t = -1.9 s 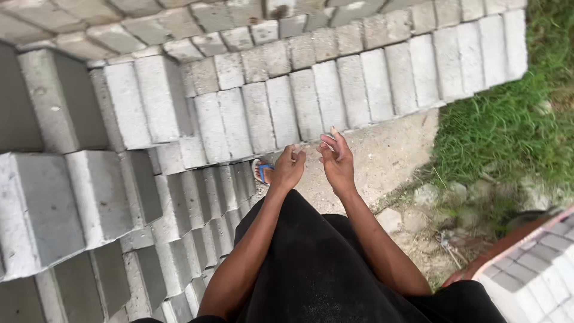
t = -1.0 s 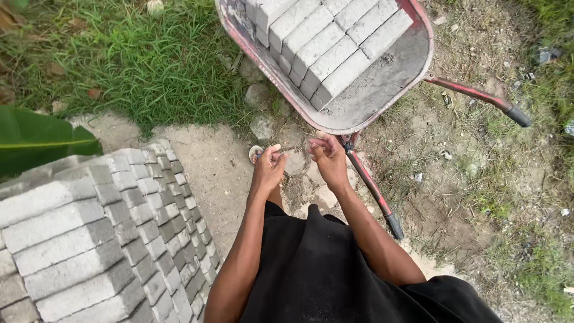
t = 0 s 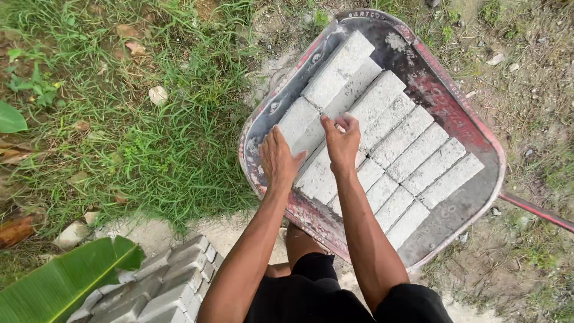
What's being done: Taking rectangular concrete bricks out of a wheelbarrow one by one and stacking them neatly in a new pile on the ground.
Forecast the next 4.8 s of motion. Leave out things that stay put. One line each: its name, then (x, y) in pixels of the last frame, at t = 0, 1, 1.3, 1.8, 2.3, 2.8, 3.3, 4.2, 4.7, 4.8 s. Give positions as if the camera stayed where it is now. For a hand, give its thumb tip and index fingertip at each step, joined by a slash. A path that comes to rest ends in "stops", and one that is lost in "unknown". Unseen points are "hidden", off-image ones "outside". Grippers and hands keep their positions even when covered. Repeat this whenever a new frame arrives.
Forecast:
gray concrete brick: (294, 124) (217, 192) (195, 317) outside outside outside outside outside hidden hidden
gray concrete brick: (338, 69) (265, 146) (199, 312) outside outside outside outside outside hidden hidden
left hand: (306, 156)/(276, 130) (235, 217)/(202, 211) outside outside outside outside outside outside outside outside
right hand: (325, 117)/(343, 116) (247, 170)/(274, 148) outside/(205, 291) outside outside outside outside outside outside outside

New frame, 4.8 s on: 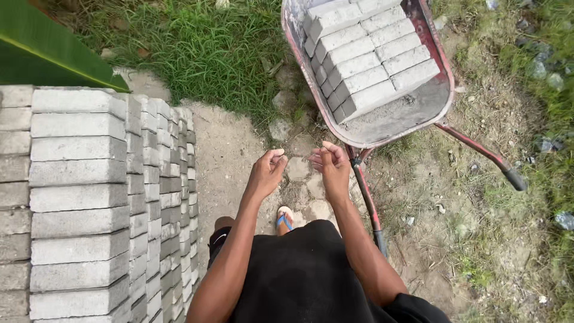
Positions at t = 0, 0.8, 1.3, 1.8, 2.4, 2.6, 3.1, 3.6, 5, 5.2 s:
gray concrete brick: (331, 18) (331, 18) (331, 18) (338, 13) (335, 15) (330, 4) outside (128, 108) outside outside
gray concrete brick: outside outside outside (363, 16) (372, 1) (373, 12) outside (156, 64) outside outside
left hand: (282, 159)/(280, 153) (315, 15)/(314, 18) outside (346, 7)/(330, 7) (333, 12)/(326, 3) outside outside (141, 92)/(119, 119) outside outside
right hand: (321, 147)/(321, 142) (339, 16)/(341, 18) outside outside outside outside outside (141, 56)/(143, 31) outside outside

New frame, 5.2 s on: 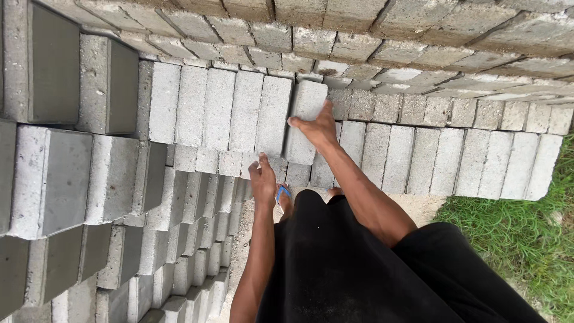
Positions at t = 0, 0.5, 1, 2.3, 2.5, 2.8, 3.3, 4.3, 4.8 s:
gray concrete brick: outside outside outside outside outside outside outside (532, 276) (392, 177)
gray concrete brick: outside outside outside outside outside outside outside outside (469, 230)
left hand: (265, 155)/(260, 165) (265, 153)/(280, 170) (379, 225)/(375, 219) outside outside outside outside (529, 299)/(508, 272) (401, 194)/(374, 185)
right hand: (293, 121)/(332, 104) (299, 120)/(314, 115) (416, 224)/(430, 219) outside outside outside outside outside (472, 244)/(481, 228)

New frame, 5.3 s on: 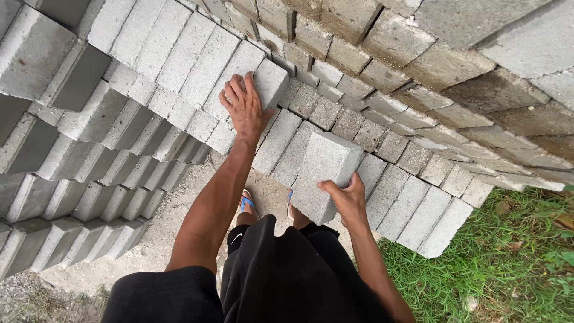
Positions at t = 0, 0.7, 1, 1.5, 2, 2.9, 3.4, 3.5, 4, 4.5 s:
gray concrete brick: (267, 87) (256, 99) stops
gray concrete brick: (326, 176) (272, 110) (278, 111) (283, 111) stops
left hand: (268, 114)/(248, 81) (232, 128)/(241, 153) (235, 128)/(244, 152) (270, 200)/(271, 198) outside outside outside outside outside outside
right hand: (321, 188)/(341, 183) (278, 114)/(293, 116) (283, 117)/(291, 117) (309, 193)/(315, 189) outside outside outside outside outside outside

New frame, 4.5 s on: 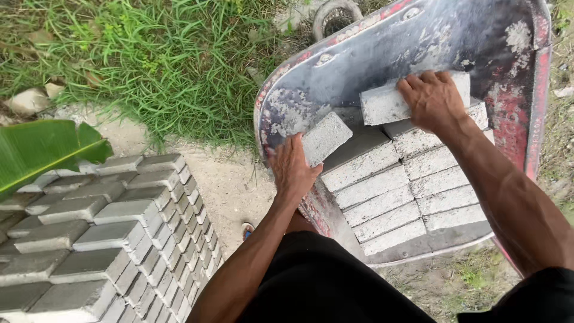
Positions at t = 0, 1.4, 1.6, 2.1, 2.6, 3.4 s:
gray concrete brick: (323, 140) outside outside outside outside hidden
gray concrete brick: (413, 97) outside outside outside outside hidden
left hand: (319, 168)/(301, 138) outside outside outside outside outside/(317, 309)
right hand: (411, 110)/(405, 95) outside outside outside outside (386, 302)/(391, 293)

